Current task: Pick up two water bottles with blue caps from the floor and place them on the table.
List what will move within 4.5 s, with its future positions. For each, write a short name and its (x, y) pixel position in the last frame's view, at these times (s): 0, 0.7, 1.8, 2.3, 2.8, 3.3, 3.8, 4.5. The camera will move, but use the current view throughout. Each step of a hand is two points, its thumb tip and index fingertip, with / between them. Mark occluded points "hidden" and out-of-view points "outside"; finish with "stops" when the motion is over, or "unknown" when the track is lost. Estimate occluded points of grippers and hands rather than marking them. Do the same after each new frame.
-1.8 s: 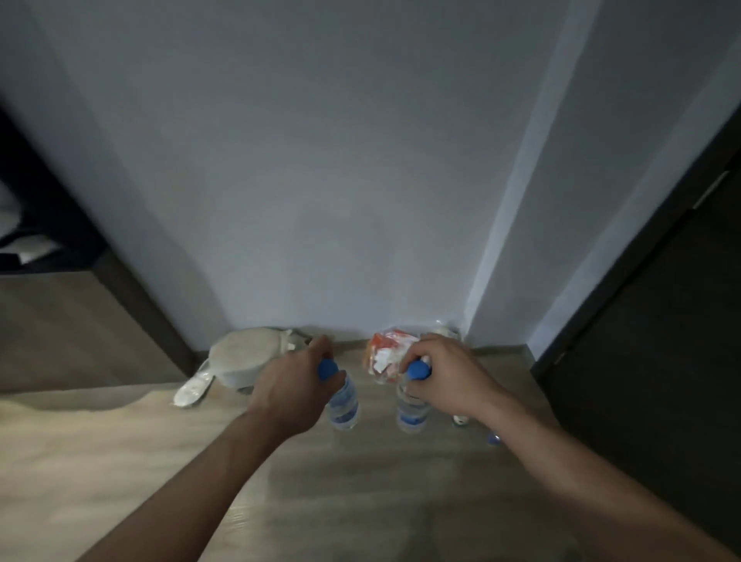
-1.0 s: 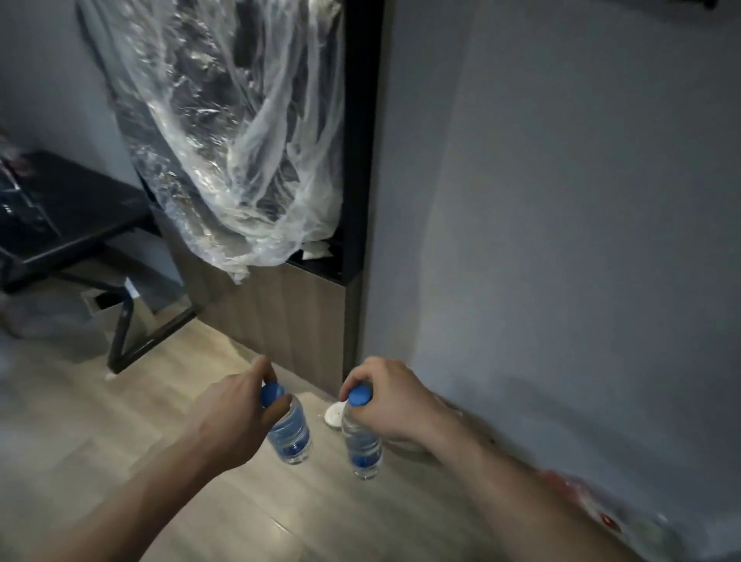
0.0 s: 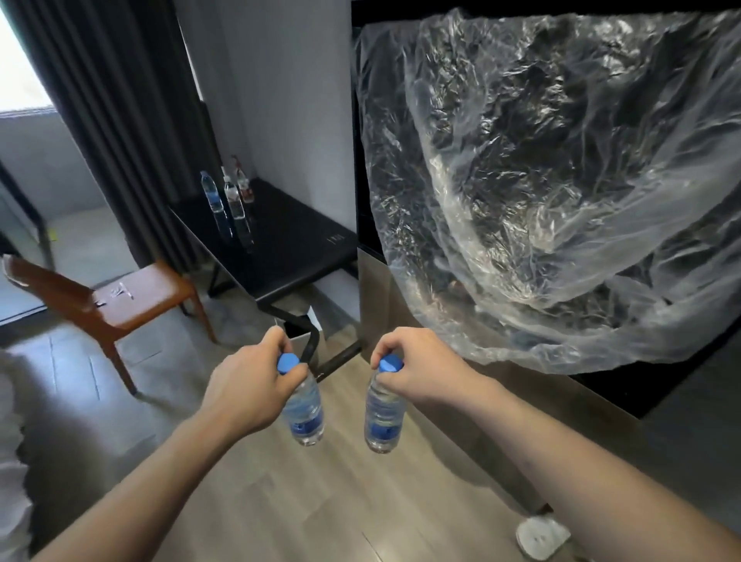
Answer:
blue-capped water bottle: (302, 403) (181, 262) (167, 188) (198, 173) (229, 171) (247, 173) (258, 174) (229, 143)
blue-capped water bottle: (384, 408) (234, 257) (200, 195) (217, 179) (229, 171) (237, 172) (236, 172) (219, 157)
left hand: (301, 358)/(278, 355) (179, 242)/(165, 237) (171, 183)/(166, 181) (207, 169)/(202, 168) (239, 170)/(238, 167) (257, 172)/(257, 169) (268, 172)/(270, 170) (222, 150)/(231, 149)
right hand: (378, 372)/(373, 368) (233, 248)/(229, 244) (209, 198)/(206, 194) (227, 184)/(225, 178) (243, 181)/(240, 175) (248, 182)/(247, 177) (246, 181)/(245, 178) (227, 172)/(240, 166)

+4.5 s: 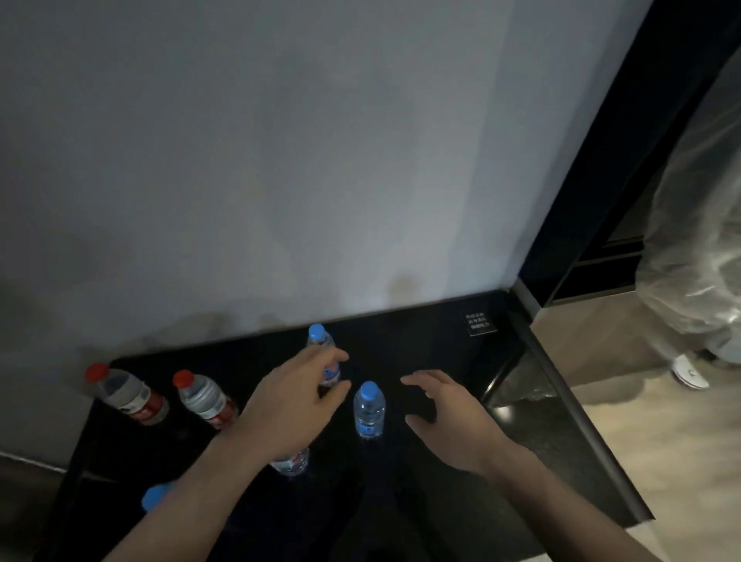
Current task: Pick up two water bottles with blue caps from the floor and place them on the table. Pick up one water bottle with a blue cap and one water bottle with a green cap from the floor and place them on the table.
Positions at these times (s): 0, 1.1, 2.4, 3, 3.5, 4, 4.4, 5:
left hand: (351, 386)/(351, 360) outside outside outside outside outside outside outside
right hand: (410, 417)/(405, 374) outside outside outside outside outside outside outside

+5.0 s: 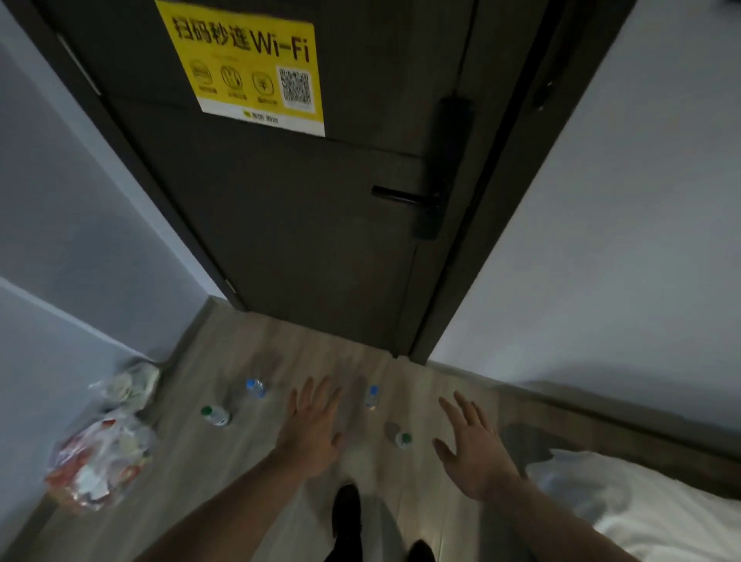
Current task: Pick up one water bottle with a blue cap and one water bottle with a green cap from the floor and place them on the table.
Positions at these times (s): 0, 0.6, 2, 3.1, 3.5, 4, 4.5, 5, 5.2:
blue-capped water bottle: (372, 397) (372, 397) (335, 424) outside hidden hidden hidden hidden hidden
green-capped water bottle: (403, 439) (403, 439) (402, 439) outside hidden hidden hidden hidden hidden
left hand: (341, 428)/(339, 382) (372, 409)/(369, 385) (342, 421)/(332, 412) outside unknown
right hand: (431, 434)/(441, 392) (406, 431)/(414, 413) (408, 445)/(403, 435) outside unknown

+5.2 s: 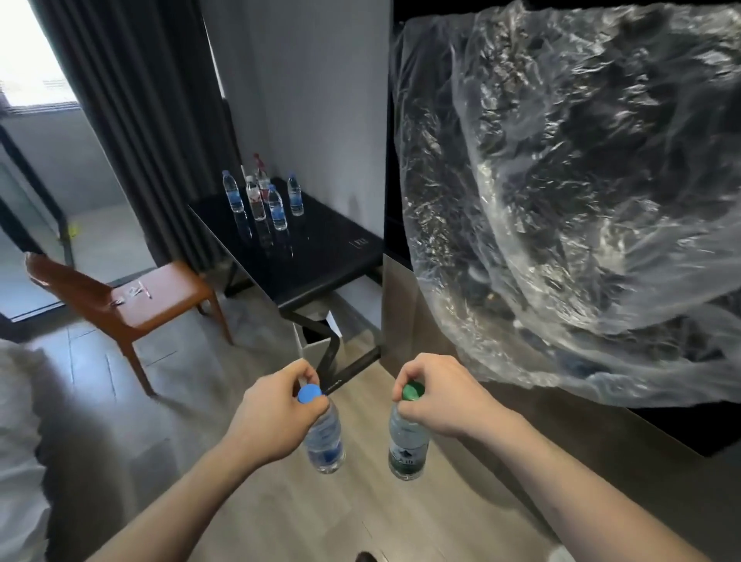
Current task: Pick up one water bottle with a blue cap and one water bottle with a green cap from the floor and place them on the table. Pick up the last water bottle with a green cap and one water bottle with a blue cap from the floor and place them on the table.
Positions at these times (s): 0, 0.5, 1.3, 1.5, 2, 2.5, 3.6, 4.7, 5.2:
blue-capped water bottle: (322, 431) (232, 281) (184, 209) (192, 195) (208, 180) (218, 164) (211, 163) (185, 165) hidden
green-capped water bottle: (408, 435) (281, 261) (212, 198) (218, 189) (229, 169) (229, 160) (217, 165) (198, 166) hidden
left hand: (326, 399)/(316, 389) (235, 271)/(226, 267) (197, 213)/(194, 208) (203, 200)/(200, 198) (217, 188)/(214, 186) (230, 181)/(230, 180) (228, 180)/(235, 179) (222, 211)/(235, 208) (285, 285)/(314, 284)
right hand: (403, 402)/(396, 403) (289, 271)/(286, 269) (235, 218)/(234, 215) (237, 213)/(237, 209) (244, 197)/(244, 193) (250, 196)/(249, 191) (238, 192)/(240, 191) (209, 255)/(238, 252) (246, 326)/(277, 336)

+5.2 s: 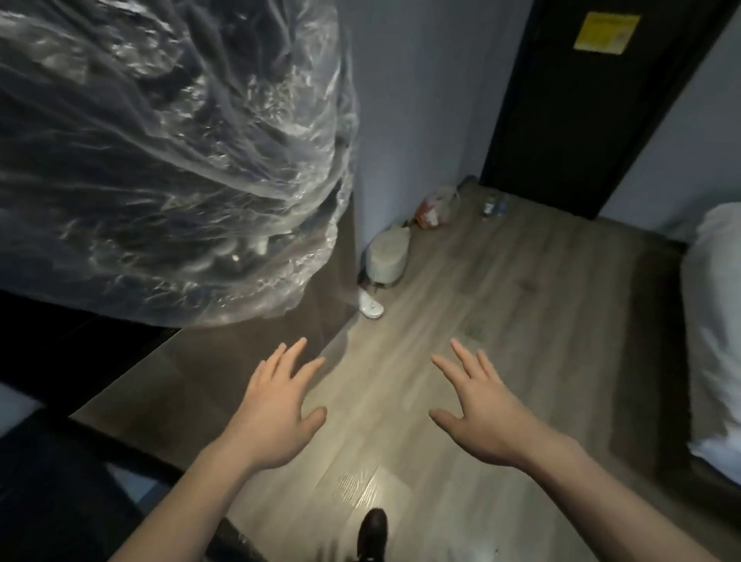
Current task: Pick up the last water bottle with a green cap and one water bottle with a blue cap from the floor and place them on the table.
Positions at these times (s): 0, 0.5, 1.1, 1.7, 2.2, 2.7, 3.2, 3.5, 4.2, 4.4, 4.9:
left hand: (326, 403)/(323, 352) (500, 247)/(503, 213) (531, 176)/(524, 159) (567, 129)/(568, 116) (560, 114)/(555, 102) (533, 109)/(525, 103) (529, 110)/(522, 106) (522, 121)/(514, 119) (502, 182)/(497, 183) (500, 188)/(497, 189) (496, 189)/(493, 189)
right hand: (429, 406)/(434, 351) (556, 267)/(563, 237) (585, 179)/(584, 162) (608, 131)/(615, 122) (599, 109)/(599, 101) (570, 102)/(571, 95) (563, 102)/(562, 99) (549, 118)/(545, 117) (511, 185)/(509, 184) stops

